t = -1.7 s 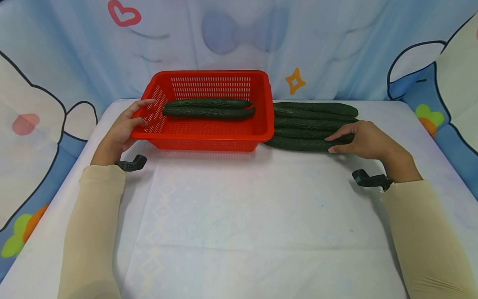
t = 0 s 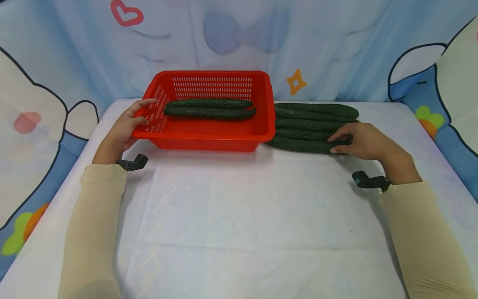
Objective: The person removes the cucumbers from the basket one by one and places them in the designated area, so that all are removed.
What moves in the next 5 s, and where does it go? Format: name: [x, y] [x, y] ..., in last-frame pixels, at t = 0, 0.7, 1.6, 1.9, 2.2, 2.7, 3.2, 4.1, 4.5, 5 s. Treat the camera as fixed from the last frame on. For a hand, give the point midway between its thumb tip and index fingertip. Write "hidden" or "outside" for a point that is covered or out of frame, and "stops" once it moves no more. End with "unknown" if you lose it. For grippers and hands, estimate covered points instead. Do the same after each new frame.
dark green cucumber: [210, 114] [210, 114] [210, 114] [210, 114] [210, 114] [210, 114] [209, 113] [209, 117] [209, 120] [209, 126]
right hand: [341, 146] [336, 140] [284, 149] [263, 127] [251, 121] [247, 114] [246, 121] [251, 124] [248, 128] [246, 126]

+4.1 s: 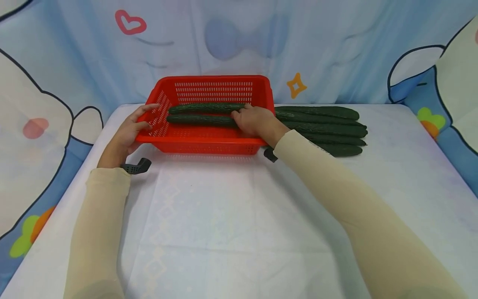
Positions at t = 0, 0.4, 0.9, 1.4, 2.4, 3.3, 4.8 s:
dark green cucumber: [211, 120] [211, 124] [211, 129] [211, 129] [209, 125] [208, 122] [211, 92]
right hand: [251, 127] [249, 131] [247, 129] [247, 131] [242, 119] [237, 120] [250, 98]

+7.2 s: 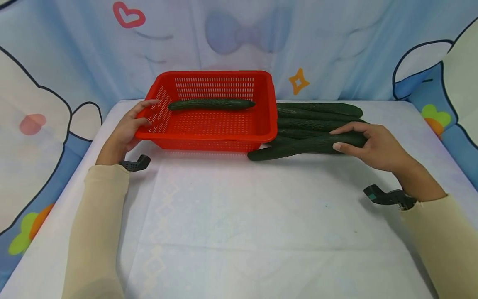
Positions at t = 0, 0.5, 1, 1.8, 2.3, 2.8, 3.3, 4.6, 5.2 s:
dark green cucumber: [308, 145] [318, 145] [318, 149] [316, 156] stops
right hand: [343, 141] [355, 138] [354, 148] [352, 159] [352, 158] [351, 158] [350, 158] [321, 166] [284, 137]

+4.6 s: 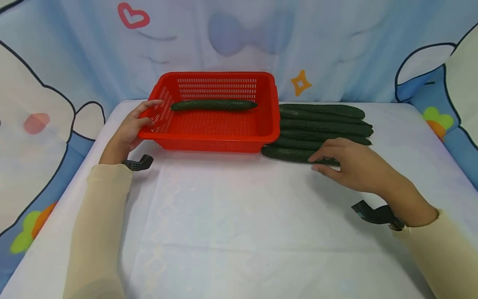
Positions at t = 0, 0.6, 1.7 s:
right hand: [323, 167] [287, 138] [250, 100]

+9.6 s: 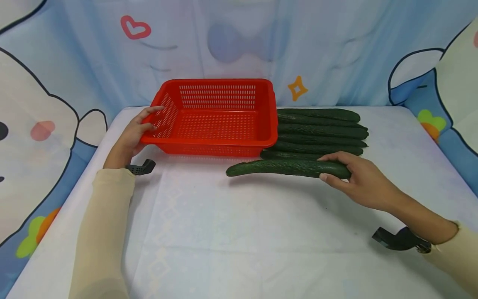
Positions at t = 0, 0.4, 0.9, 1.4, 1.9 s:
dark green cucumber: [289, 167] [309, 167] [314, 170] stops
right hand: [331, 169] [348, 170] [353, 172] [355, 179] [354, 176]

